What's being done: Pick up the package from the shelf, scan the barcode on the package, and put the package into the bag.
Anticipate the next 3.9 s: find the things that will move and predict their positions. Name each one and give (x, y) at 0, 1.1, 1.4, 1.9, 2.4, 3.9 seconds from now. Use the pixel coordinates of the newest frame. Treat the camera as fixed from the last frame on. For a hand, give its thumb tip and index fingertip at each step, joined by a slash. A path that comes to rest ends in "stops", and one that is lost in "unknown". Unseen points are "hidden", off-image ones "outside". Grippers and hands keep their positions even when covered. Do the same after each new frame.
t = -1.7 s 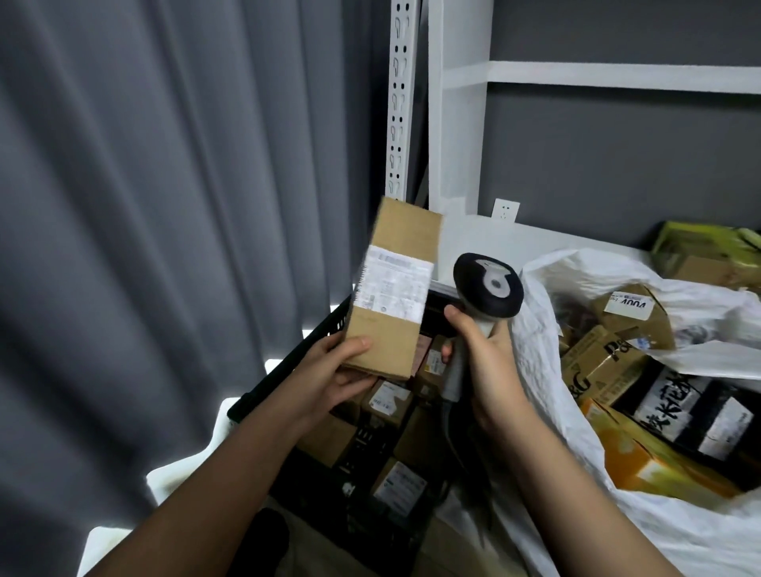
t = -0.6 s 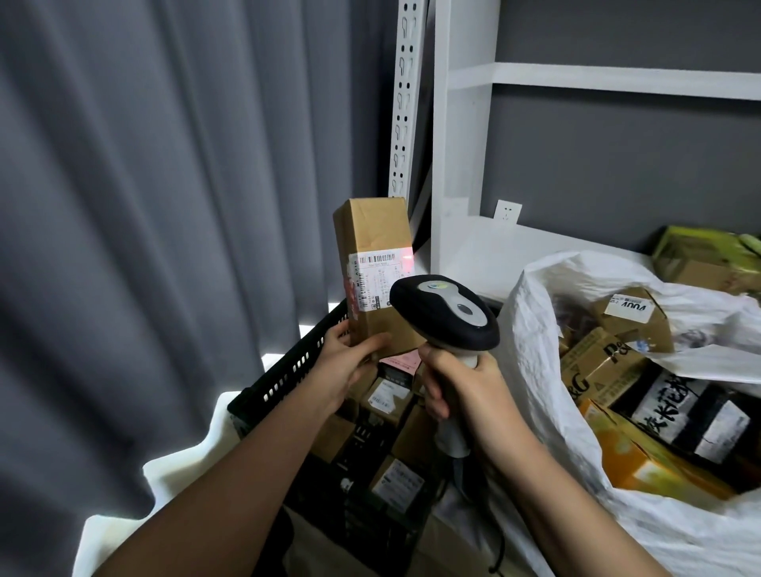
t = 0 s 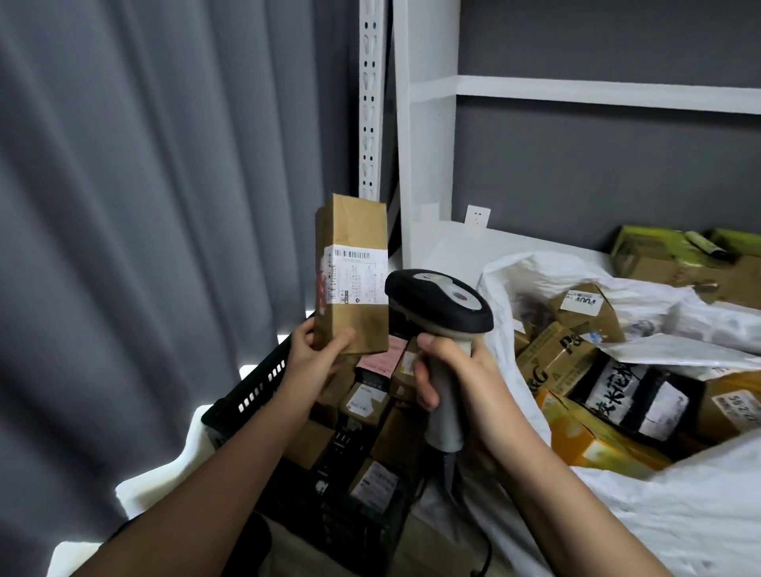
handheld barcode scanner: (442, 339) outside (575, 372) (376, 378) (366, 381) (444, 348)
tall narrow cardboard box: (353, 274) (636, 332) stops
flat cardboard box with yellow-cornered label: (307, 445) (307, 445) (307, 445) (307, 445) (313, 425) (352, 315)
left hand: (354, 332)/(327, 316) (659, 275)/(607, 269) (452, 273)/(450, 282) (325, 417)/(303, 389) (314, 437)/(304, 409) (357, 349)/(294, 278)
right hand: (416, 338)/(423, 335) outside (550, 345)/(546, 346) (356, 369)/(365, 373) (350, 373)/(360, 378) (419, 336)/(427, 329)

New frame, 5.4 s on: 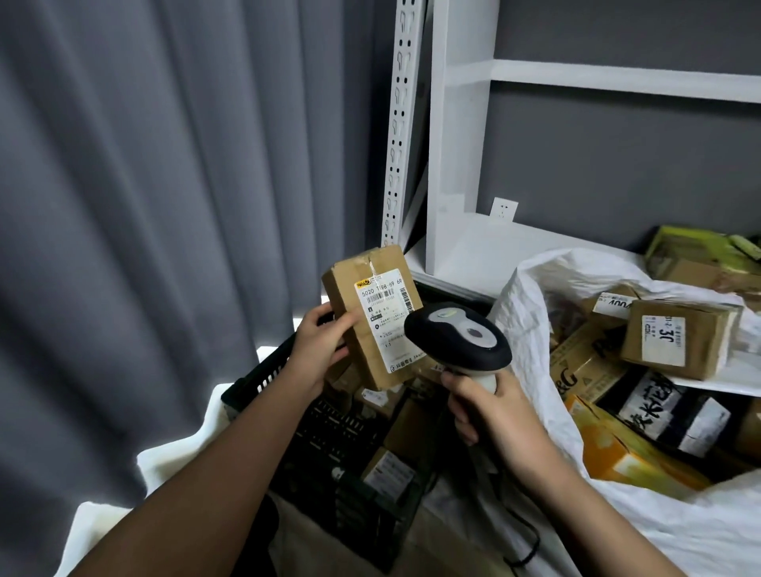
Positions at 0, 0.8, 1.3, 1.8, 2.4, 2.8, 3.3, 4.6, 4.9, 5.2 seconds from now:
handheld barcode scanner: (464, 363) (461, 368) (473, 368) outside outside (545, 381) (416, 348) (478, 330) (507, 341) (488, 342)
flat cardboard box with yellow-cornered label: (378, 316) (376, 316) (379, 317) (523, 267) (562, 336) (567, 328) stops
cardboard box with blue-marked label: (349, 363) (349, 363) (349, 363) (349, 363) (349, 363) (349, 363) (349, 363) (375, 306) (386, 290) (399, 292)
left hand: (361, 310)/(343, 302) (357, 309)/(341, 300) (358, 312)/(344, 303) (514, 256)/(475, 241) (627, 255)/(575, 253) (380, 312)/(371, 316) (357, 394)/(339, 355) (331, 297)/(351, 307) (363, 305)/(368, 307) (390, 330)/(390, 324)
right hand: (445, 376)/(450, 382) (443, 382)/(453, 388) (449, 374)/(457, 379) (754, 367)/outside outside (521, 359)/(518, 374) (401, 340)/(407, 343) (456, 325)/(469, 323) (483, 334)/(492, 338) (467, 346)/(476, 348)

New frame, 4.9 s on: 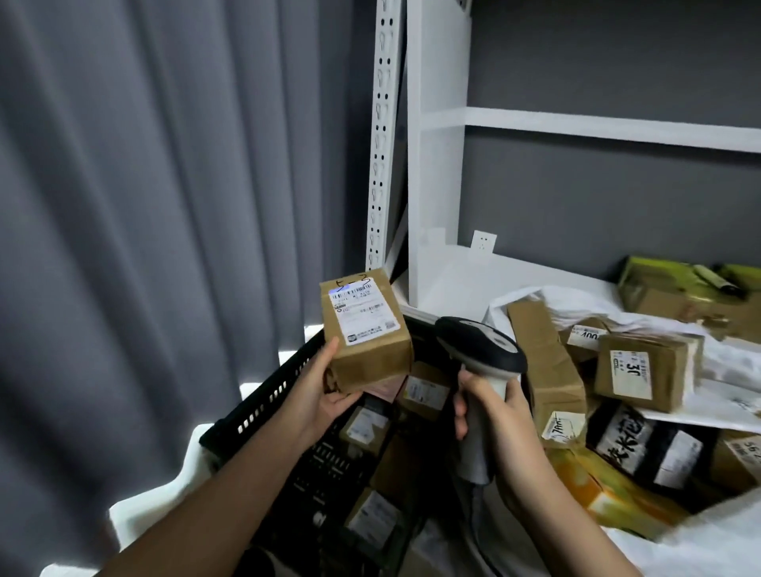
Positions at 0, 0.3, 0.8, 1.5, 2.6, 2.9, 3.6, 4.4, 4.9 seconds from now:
handheld barcode scanner: (480, 378) (461, 381) (467, 380) (506, 386) outside outside (481, 443) (408, 415) (417, 417)
cardboard box with blue-marked label: (365, 328) (379, 329) (378, 321) (375, 304) (687, 437) (675, 480) (707, 489) stops
cardboard box with torn label: (365, 428) (365, 428) (365, 428) (365, 428) (365, 428) (365, 428) (365, 428) (365, 428) (342, 427)
left hand: (343, 344)/(349, 346) (370, 367)/(371, 361) (370, 365)/(341, 339) (368, 351)/(352, 335) (754, 466)/(738, 384) (747, 491)/(718, 419) (364, 404)/(362, 405) (379, 446)/(354, 413) (356, 427)/(331, 386)
right hand: (457, 373)/(466, 376) (441, 386)/(450, 386) (447, 389)/(461, 418) (482, 388)/(487, 400) outside outside (460, 427)/(462, 434) (393, 409)/(404, 413) (396, 412)/(406, 415)

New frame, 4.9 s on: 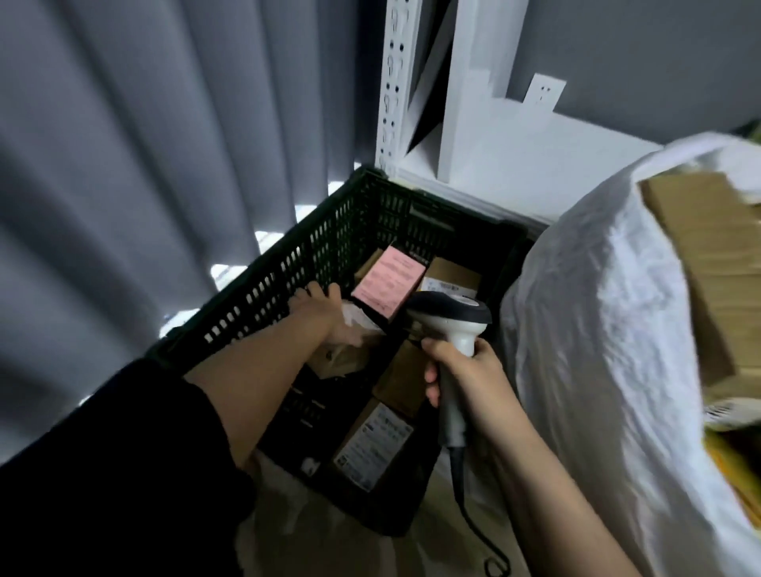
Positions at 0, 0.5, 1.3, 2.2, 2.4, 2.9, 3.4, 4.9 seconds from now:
handheld barcode scanner: (452, 345) (608, 346) (678, 345) (630, 394) (626, 393) (639, 399) outside outside
cardboard box with torn label: (345, 339) (408, 337) (483, 228) (394, 260) (395, 260) (397, 260) (396, 254) outside
left hand: (362, 340)/(331, 287) (322, 446)/(355, 229) (521, 285)/(404, 209) (390, 280)/(328, 211) (394, 280)/(332, 213) (390, 280)/(337, 225) (374, 248)/(359, 244) (638, 159)/(632, 184)
right hand: (423, 338)/(436, 341) (532, 320)/(517, 308) (680, 285)/(587, 260) (573, 400)/(598, 469) (571, 405)/(598, 473) (583, 412)/(607, 476) outside unknown

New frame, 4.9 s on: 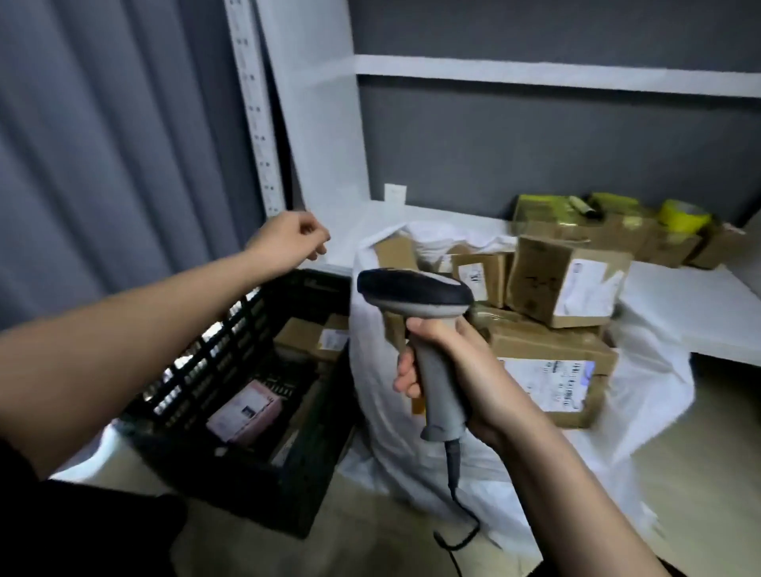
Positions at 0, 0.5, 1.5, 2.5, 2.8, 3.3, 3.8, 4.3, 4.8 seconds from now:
handheld barcode scanner: (428, 333) (283, 351) (286, 335) (343, 282) (328, 288) (301, 301) (280, 307) (282, 309) (377, 306)
pink and black box: (244, 413) (244, 413) (245, 372) (253, 262) (250, 258) (229, 290) (248, 295) (249, 297) (265, 294)
left hand: (327, 237)/(330, 247) (235, 402)/(212, 379) (246, 391)/(222, 358) (205, 286)/(160, 200) (237, 276)/(245, 277) (212, 301)/(203, 284) (231, 303)/(222, 290) (232, 306)/(223, 296) (234, 292)/(231, 296)
right hand: (402, 319)/(404, 322) (266, 347)/(274, 351) (269, 342)/(273, 344) (311, 264)/(313, 261) (294, 268)/(306, 263) (278, 308)/(292, 327) (254, 317)/(280, 336) (257, 320)/(281, 341) (348, 310)/(356, 303)

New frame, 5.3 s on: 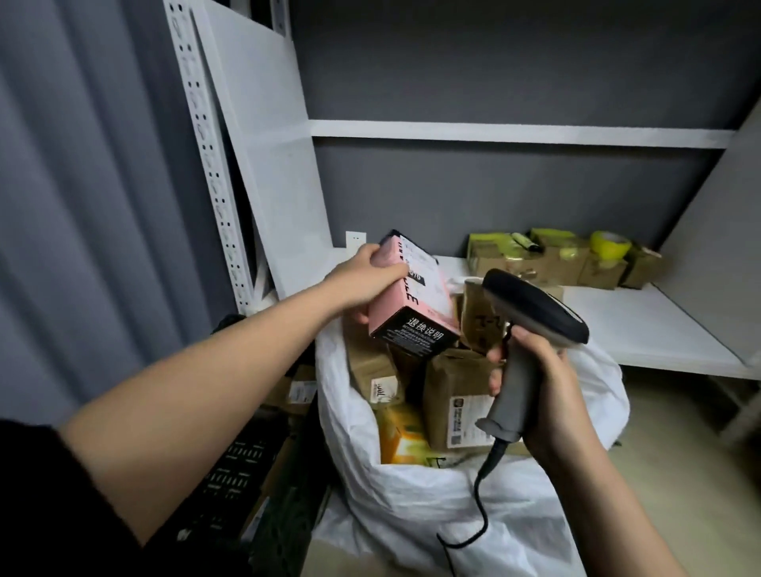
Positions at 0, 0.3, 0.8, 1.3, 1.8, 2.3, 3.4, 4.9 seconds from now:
handheld barcode scanner: (527, 343) (541, 342) (440, 347) (259, 401) (274, 402) (276, 399) (269, 344) (257, 375)
pink and black box: (413, 295) (396, 318) (385, 320) stops
small cardboard box with large label: (256, 519) (256, 519) (256, 519) (256, 519) (256, 519) (250, 489) (181, 369) (189, 364)
left hand: (405, 267)/(383, 247) (405, 283)/(380, 279) (342, 265)/(318, 284) (226, 476)/(215, 462) (278, 538)/(277, 492) (264, 521)/(253, 471) (185, 402)/(208, 386) (216, 385)/(210, 383)
right hand: (509, 328)/(507, 323) (520, 327)/(517, 323) (420, 336)/(417, 340) (236, 398)/(244, 402) (256, 397)/(264, 401) (258, 398)/(267, 400) (228, 350)/(249, 340) (232, 386)/(250, 412)

